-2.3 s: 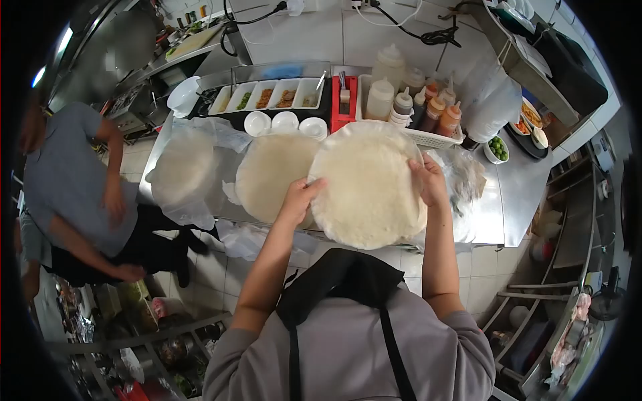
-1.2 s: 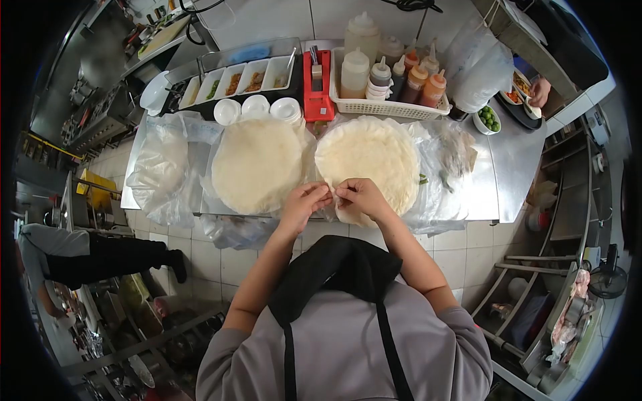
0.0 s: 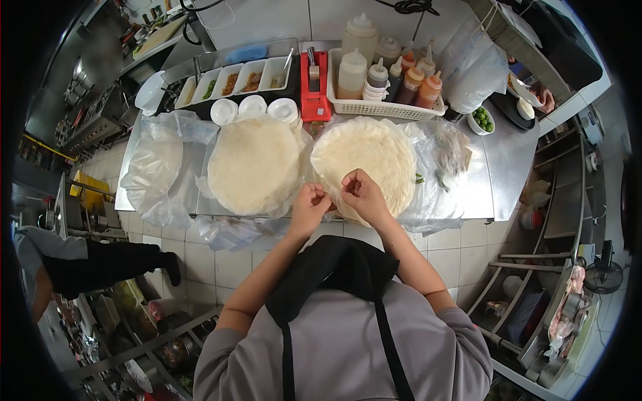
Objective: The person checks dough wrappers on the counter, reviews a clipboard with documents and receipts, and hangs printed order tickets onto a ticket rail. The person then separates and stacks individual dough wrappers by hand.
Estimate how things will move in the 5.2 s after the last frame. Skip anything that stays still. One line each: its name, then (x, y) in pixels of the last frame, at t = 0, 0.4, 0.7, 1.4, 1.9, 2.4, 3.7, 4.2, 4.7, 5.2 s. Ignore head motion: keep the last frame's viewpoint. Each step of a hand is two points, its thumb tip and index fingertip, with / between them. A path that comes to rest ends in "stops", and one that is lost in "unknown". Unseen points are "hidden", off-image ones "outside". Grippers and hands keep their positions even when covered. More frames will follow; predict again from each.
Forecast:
small bunch of round dough wrappers: (363, 167) (363, 168) (364, 168) (366, 168) (364, 168) (366, 168) (370, 173) (338, 179) (343, 189) (330, 186)
left hand: (329, 194)/(323, 187) (337, 193)/(339, 199) (334, 192)/(339, 197) (334, 196)/(336, 202) (330, 187)/(327, 192) (333, 171)/(333, 175) (340, 164)/(335, 168) (324, 170)/(317, 178) (345, 157)/(338, 162) (307, 170)/(307, 171)
right hand: (342, 195)/(345, 185) (347, 189)/(349, 182) (348, 196)/(351, 193) (353, 188)/(359, 190) (345, 182)/(346, 182) (347, 184)/(348, 183) (346, 175)/(350, 174) (368, 165)/(371, 168) (354, 162)/(360, 159) (397, 155)/(403, 163)

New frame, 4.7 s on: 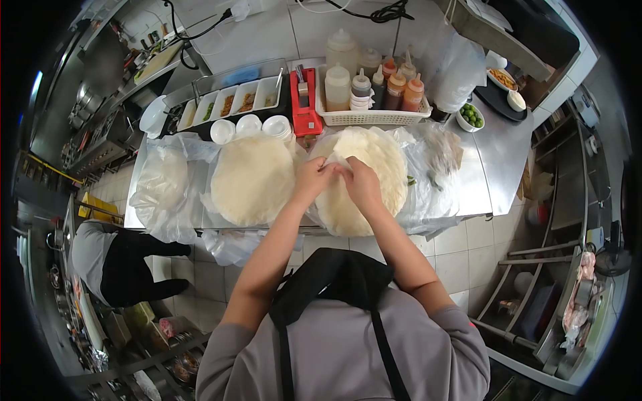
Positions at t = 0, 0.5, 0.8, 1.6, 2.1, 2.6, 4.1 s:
thin round dough wrapper: (365, 184) (372, 188) (369, 194) (406, 174) (452, 188) (367, 178) (362, 176)
small bunch of round dough wrappers: (336, 195) (325, 194) (325, 194) (302, 179) (254, 178) (254, 178) (274, 183)
left hand: (334, 165)/(329, 171) (301, 181)/(302, 182) (329, 156)/(318, 151) (251, 136)/(263, 143) (210, 171)/(199, 173) (324, 163)/(322, 147) (281, 175)/(287, 174)
right hand: (343, 168)/(348, 165) (384, 159)/(391, 166) (369, 178)/(381, 179) (449, 149)/(446, 155) (462, 147)/(456, 155) (405, 133)/(403, 134) (309, 178)/(310, 161)

